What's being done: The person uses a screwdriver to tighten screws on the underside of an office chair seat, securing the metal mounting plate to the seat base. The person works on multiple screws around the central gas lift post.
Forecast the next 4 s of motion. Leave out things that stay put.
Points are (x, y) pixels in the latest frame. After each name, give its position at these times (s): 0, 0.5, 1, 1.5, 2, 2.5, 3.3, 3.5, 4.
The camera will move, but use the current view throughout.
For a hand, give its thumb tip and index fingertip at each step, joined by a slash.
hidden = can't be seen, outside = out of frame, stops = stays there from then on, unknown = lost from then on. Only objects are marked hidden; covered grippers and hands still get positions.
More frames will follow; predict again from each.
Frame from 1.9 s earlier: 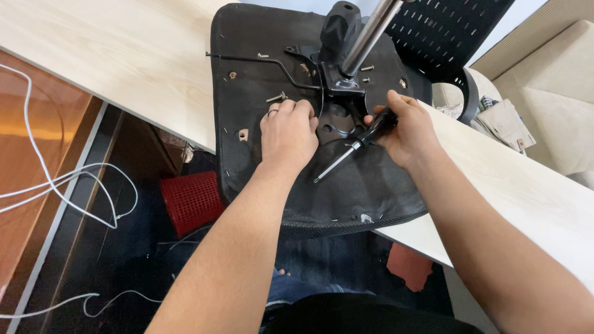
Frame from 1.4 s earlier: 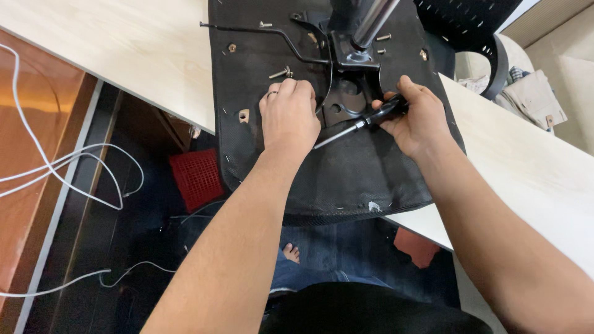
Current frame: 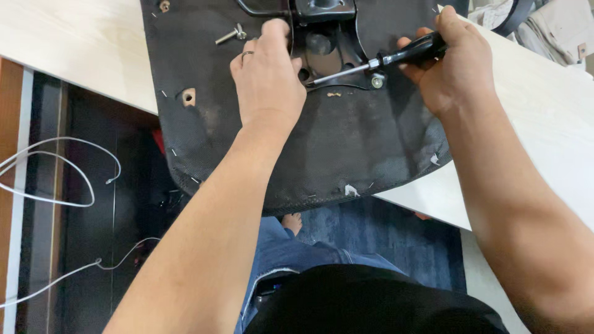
black-handled screwdriver: (385, 60) (396, 69) (417, 92) (424, 111) (402, 119) (413, 96) (397, 120) (402, 114) (404, 109)
black office chair: (316, 42) (316, 42) (316, 42) (322, 46) (311, 49) (311, 47) (309, 42) (309, 42) (304, 38)
left hand: (296, 65)/(285, 37) (293, 62)/(290, 13) (237, 72)/(207, 42) (223, 66)/(201, 35) (206, 51)/(190, 14) (222, 67)/(174, 42) (211, 29)/outside (214, 31)/outside (204, 58)/(138, 25)
right hand: (453, 13)/(442, 17) (459, 20)/(445, 29) (453, 59)/(452, 53) (461, 85)/(458, 81) (451, 94)/(443, 97) (453, 66)/(440, 75) (442, 96)/(438, 98) (445, 92)/(428, 96) (441, 79)/(427, 88)

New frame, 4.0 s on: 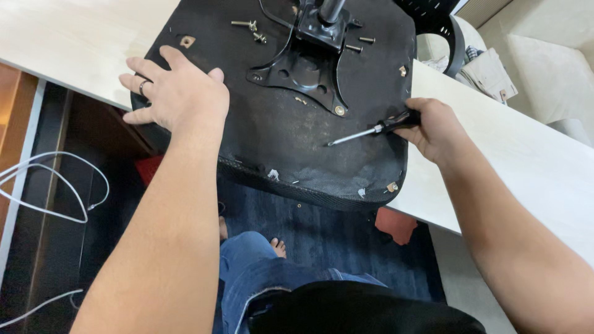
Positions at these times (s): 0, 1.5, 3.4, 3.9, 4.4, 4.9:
black-handled screwdriver: (384, 125) (377, 124) (382, 88) (403, 78) (412, 74) (411, 77)
left hand: (218, 76)/(160, 46) (208, 65)/(192, 22) unknown
right hand: (412, 101)/(401, 108) (413, 109)/(395, 109) (429, 70)/(424, 70) (456, 58)/(459, 59) (467, 39)/(479, 35) (447, 36)/(472, 14)

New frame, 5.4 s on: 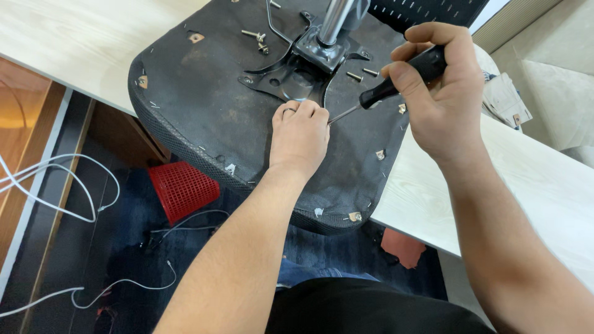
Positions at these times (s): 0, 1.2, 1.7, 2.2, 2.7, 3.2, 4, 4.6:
black-handled screwdriver: (379, 93) (361, 79) (360, 76) (362, 76) (362, 67) (346, 51) (343, 50) (340, 48)
left hand: (327, 126)/(323, 119) (325, 128)/(322, 117) (326, 127)/(323, 118) (353, 108)/(346, 84) (375, 82)/(351, 76) (360, 64)/(339, 55) (353, 60)/(340, 46) (351, 69)/(334, 53)
right hand: (398, 64)/(414, 35) (378, 62)/(388, 25) (386, 48)/(387, 22) (400, 42)/(392, 20) (396, 29)/(387, 7) (357, 4)/outside (358, 1)/outside (346, 7)/outside

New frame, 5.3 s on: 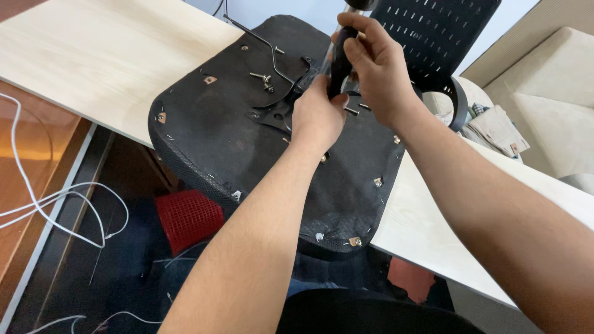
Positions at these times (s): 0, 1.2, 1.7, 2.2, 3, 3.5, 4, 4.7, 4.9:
black-handled screwdriver: (336, 83) (334, 85) (323, 84) (323, 86) (337, 95) (347, 100) (374, 94) (357, 98) (356, 99)
left hand: (344, 99)/(333, 88) (346, 101)/(326, 93) (338, 101)/(320, 96) (342, 98)/(321, 90) (352, 107)/(332, 102) (336, 161)/(332, 151) (328, 160)/(327, 144) (328, 155)/(326, 147) (326, 155)/(325, 148)
right hand: (346, 43)/(340, 20) (328, 56)/(337, 22) (310, 59)/(320, 21) (316, 54)/(315, 26) (344, 59)/(338, 36) (338, 86)/(362, 35) (381, 70)/(418, 33) (375, 69)/(388, 40) (380, 57)/(384, 39)

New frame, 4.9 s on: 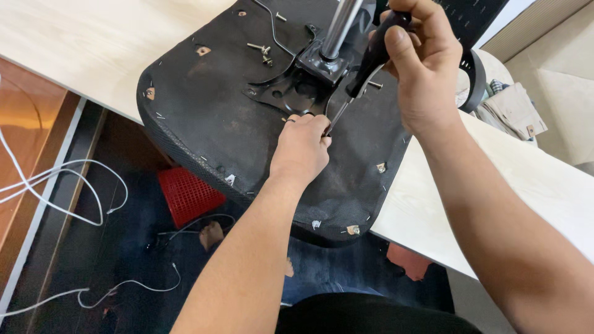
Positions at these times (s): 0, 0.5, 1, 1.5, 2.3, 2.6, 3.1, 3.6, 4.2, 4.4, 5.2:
black-handled screwdriver: (360, 81) (352, 77) (354, 76) (345, 75) (345, 71) (347, 72) (347, 72) (346, 70) (343, 68) stops
right hand: (389, 32)/(395, 10) (385, 32)/(378, 12) (395, 24)/(388, 3) (379, 23)/(368, 6) (373, 16)/(363, 0) (367, 13)/outside (374, 8)/outside (374, 14)/(366, 0) (354, 13)/outside (367, 7)/outside (359, 7)/outside

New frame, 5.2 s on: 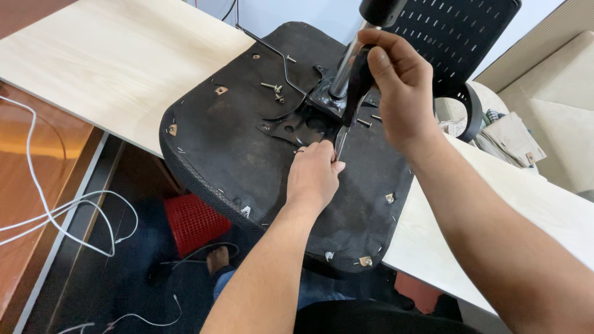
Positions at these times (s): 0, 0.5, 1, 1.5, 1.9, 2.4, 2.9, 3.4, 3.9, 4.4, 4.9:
black-handled screwdriver: (354, 104) (351, 104) (353, 101) (352, 94) (348, 90) (347, 95) (348, 98) (353, 97) stops
left hand: (341, 163)/(331, 161) (348, 134)/(344, 128) (360, 118)/(348, 101) (365, 106)/(350, 94) (363, 97)/(346, 87) (364, 105)/(346, 94) (364, 107)/(344, 98) (368, 110)/(342, 102) (369, 113)/(348, 97) stops
right hand: (371, 52)/(361, 37) (371, 55)/(362, 36) (373, 56)/(365, 35) (369, 52)/(364, 31) (360, 51)/(355, 28) (358, 59)/(357, 29) (356, 61)/(356, 29) (357, 61)/(360, 32) (359, 61)/(364, 35) (365, 53)/(363, 33) (359, 57)/(359, 33)

